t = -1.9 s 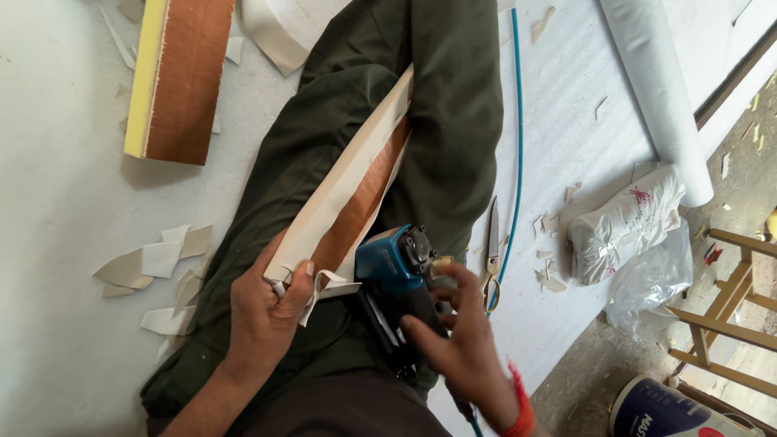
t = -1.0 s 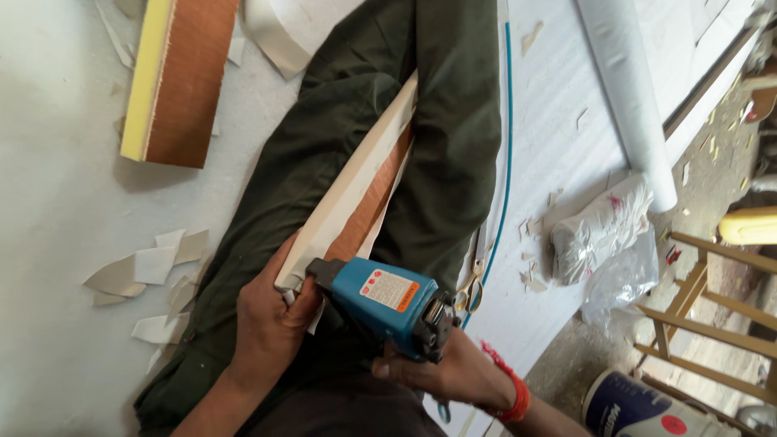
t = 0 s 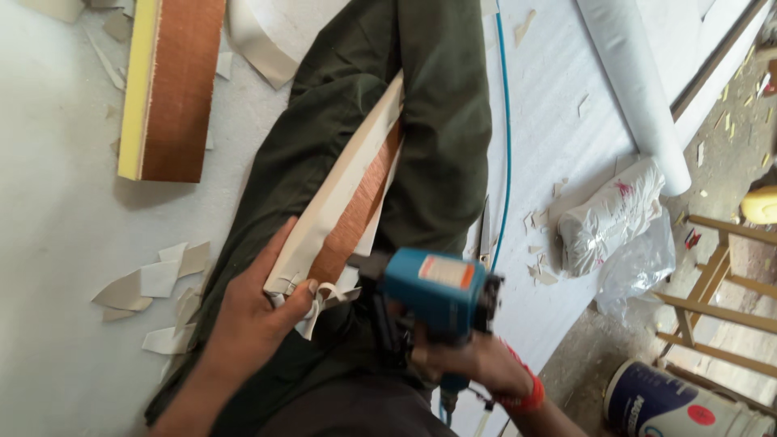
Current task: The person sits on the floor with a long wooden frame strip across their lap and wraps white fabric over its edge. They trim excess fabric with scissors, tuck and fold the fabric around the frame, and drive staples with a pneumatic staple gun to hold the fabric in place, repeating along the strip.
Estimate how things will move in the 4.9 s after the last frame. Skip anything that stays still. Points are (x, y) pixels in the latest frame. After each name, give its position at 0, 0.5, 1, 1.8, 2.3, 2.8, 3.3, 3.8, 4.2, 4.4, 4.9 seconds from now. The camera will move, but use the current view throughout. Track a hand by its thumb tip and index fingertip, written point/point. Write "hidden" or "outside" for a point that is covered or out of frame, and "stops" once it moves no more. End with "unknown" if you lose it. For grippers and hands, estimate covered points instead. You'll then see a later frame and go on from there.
blue pneumatic staple gun: (427, 297) (417, 263) (440, 275) (419, 254) (419, 254) (419, 254) (419, 254) (404, 256) (400, 265) (446, 270) (398, 248)
left hand: (313, 287)/(291, 221) (306, 292)/(300, 217) (306, 297)/(312, 224) (304, 299)/(301, 217) (299, 303)/(298, 215) (296, 297)/(298, 211) (301, 234)/(313, 187) (315, 244)/(331, 185) (319, 249)/(334, 181) (324, 249)/(336, 178) (328, 257)/(340, 177)
right hand: (417, 353)/(397, 312) (410, 295)/(394, 270) (442, 301)/(445, 300) (358, 312)/(361, 268) (323, 238)/(310, 247) (319, 246)/(312, 264) (316, 245)/(307, 263) (398, 299)/(443, 253) (387, 319)/(389, 276) (438, 359)/(436, 305) (402, 307)/(392, 250)

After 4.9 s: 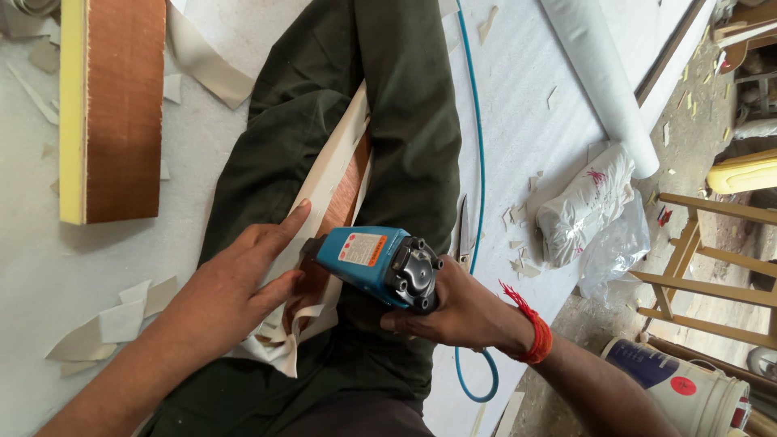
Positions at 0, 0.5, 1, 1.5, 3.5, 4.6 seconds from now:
wooden strip wrapped in white fabric: (328, 209) (330, 212) (331, 209) (323, 214) hidden (262, 198)
blue pneumatic staple gun: (376, 267) (377, 285) (368, 287) (369, 316) (412, 365) hidden
gold-handled scissors: (464, 249) (464, 249) (464, 249) (464, 249) (466, 295) (351, 193)
left hand: (305, 281)/(311, 196) (309, 295)/(312, 198) (310, 300)/(309, 199) (313, 331)/(256, 221) unknown
right hand: (383, 329)/(371, 269) (382, 338)/(367, 284) (378, 341)/(364, 309) (379, 369)/(367, 324) (446, 312)/(439, 308) (374, 222)/(407, 209)

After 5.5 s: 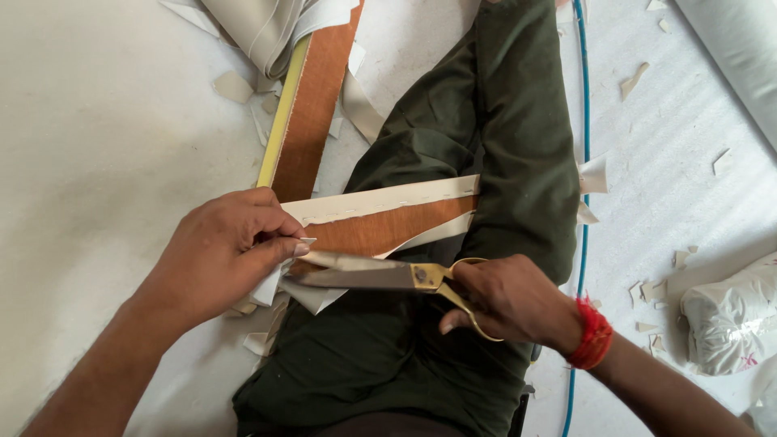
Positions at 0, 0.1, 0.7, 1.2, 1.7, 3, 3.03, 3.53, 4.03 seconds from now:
wooden strip wrapped in white fabric: (388, 221) (387, 222) (392, 211) (390, 204) stops
gold-handled scissors: (419, 276) (415, 270) (436, 230) (412, 223) (417, 234) (421, 234) (422, 234) (407, 226) (417, 229)
left hand: (304, 247)/(295, 241) (304, 246)/(293, 241) (279, 265)/(266, 228) (277, 223)/(279, 214) (273, 217)/(279, 214) (273, 213)/(276, 213) (272, 213)/(276, 214) (273, 218)/(281, 213) (277, 214)/(281, 210)
right hand: (446, 326)/(468, 294) (441, 315)/(464, 291) (460, 270)/(492, 249) (439, 247)/(462, 234) (440, 262)/(466, 243) (447, 248)/(461, 239) (448, 253)/(463, 242) (436, 246)/(453, 235) (443, 255)/(462, 237)

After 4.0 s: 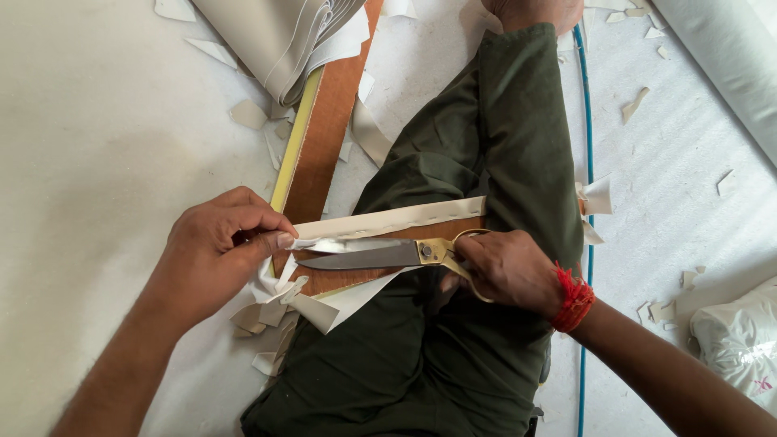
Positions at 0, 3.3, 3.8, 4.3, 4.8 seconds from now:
wooden strip wrapped in white fabric: (395, 231) hidden hidden (336, 262) (380, 281)
gold-handled scissors: (422, 251) (613, 360) stops
right hand: (448, 278)/(466, 260) (615, 202)/(615, 204) (745, 426)/outside outside (403, 336)/(368, 321)

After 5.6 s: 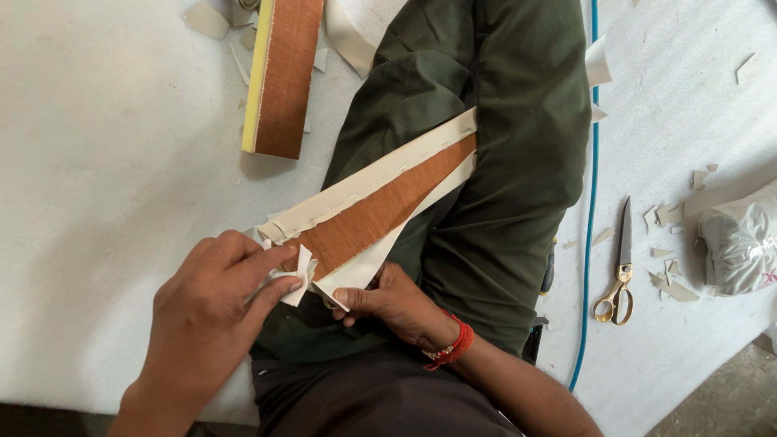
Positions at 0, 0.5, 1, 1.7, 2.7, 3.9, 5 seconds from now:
wooden strip wrapped in white fabric: (382, 204) (382, 202) (385, 201) (379, 201) (370, 184) (379, 165) (397, 204)
left hand: (287, 286)/(287, 255) (191, 255)/(164, 232) (257, 262)/(253, 218) (282, 348)/(292, 329) (340, 240)/(346, 190) (292, 268)/(293, 214) (357, 324)/(342, 240)
right hand: (341, 291)/(333, 286) (347, 275)/(335, 284) (345, 272)/(334, 288) (355, 280)/(337, 293) (344, 263)/(328, 283) (367, 222)/(370, 192) (391, 189)/(383, 196)

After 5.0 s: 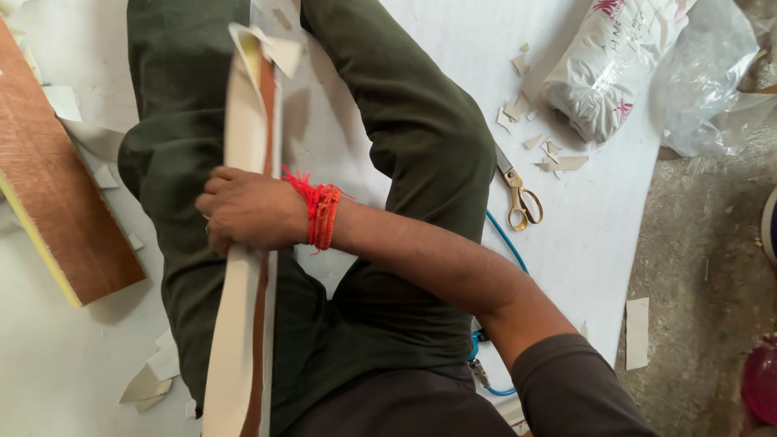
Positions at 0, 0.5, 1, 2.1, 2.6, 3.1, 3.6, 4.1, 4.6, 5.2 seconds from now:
wooden strip wrapped in white fabric: (249, 255) (261, 266) (212, 295) (288, 278) (292, 255) (296, 243) (305, 242) (294, 275) (301, 294) (298, 291)
blue pneumatic staple gun: (476, 342) (476, 342) (446, 304) (509, 279) stops
left hand: (261, 386)/(218, 318) (269, 284)/(229, 230) (223, 283)/(217, 247) (275, 314)/(257, 266) (311, 221)/(282, 165) (300, 223)/(308, 182) (312, 219)/(292, 155) (311, 202)/(291, 161) (315, 187)/(300, 154) (306, 274)/(284, 224)
right hand: (239, 245)/(237, 254) (412, 247)/(424, 219) (437, 323)/(448, 298) (316, 192)/(314, 200) (310, 223)/(305, 216) (306, 250)/(300, 226) (314, 233)/(309, 216) (321, 225)/(314, 220) (337, 189)/(325, 186) (321, 248)/(307, 243)

